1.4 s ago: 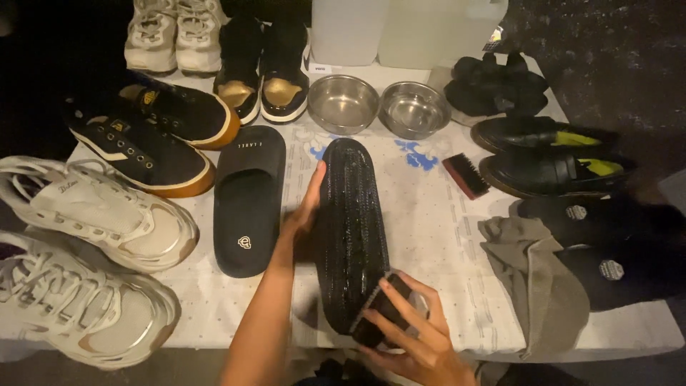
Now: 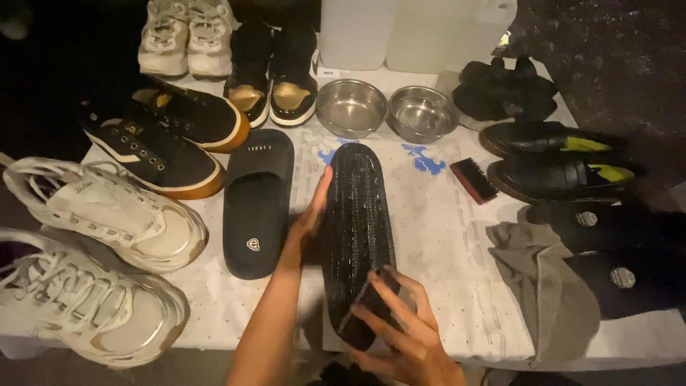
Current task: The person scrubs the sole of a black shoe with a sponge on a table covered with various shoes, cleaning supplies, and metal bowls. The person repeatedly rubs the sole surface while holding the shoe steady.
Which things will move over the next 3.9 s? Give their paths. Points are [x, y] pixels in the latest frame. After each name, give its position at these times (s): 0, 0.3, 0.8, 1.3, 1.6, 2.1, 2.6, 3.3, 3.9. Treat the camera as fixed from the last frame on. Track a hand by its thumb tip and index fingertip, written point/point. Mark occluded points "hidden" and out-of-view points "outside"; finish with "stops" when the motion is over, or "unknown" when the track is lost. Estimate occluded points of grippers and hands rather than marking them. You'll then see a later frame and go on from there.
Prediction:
black slide sandal with ridged wet sole: [358, 242] [358, 239] [352, 238] [349, 242] [343, 254] [343, 250] [344, 254] [357, 257] [356, 253]
dark rectangular scrubbing brush: [372, 309] [392, 301] [396, 281] [401, 237] [402, 177] [404, 173] [400, 171] [404, 161] [398, 157]
left hand: [323, 186]/[328, 168] [324, 179]/[339, 171] [320, 158]/[346, 164] [335, 162]/[367, 176] [340, 158]/[372, 170] [331, 176]/[361, 185] [338, 177]/[366, 185] [359, 168]/[373, 172] [325, 161]/[359, 174]
right hand: [346, 338]/[357, 307] [374, 329]/[381, 298] [391, 310]/[382, 281] [396, 277]/[385, 237] [395, 216]/[390, 177] [396, 211]/[391, 173] [390, 200]/[389, 161] [379, 158]/[395, 145] [375, 160]/[388, 148]

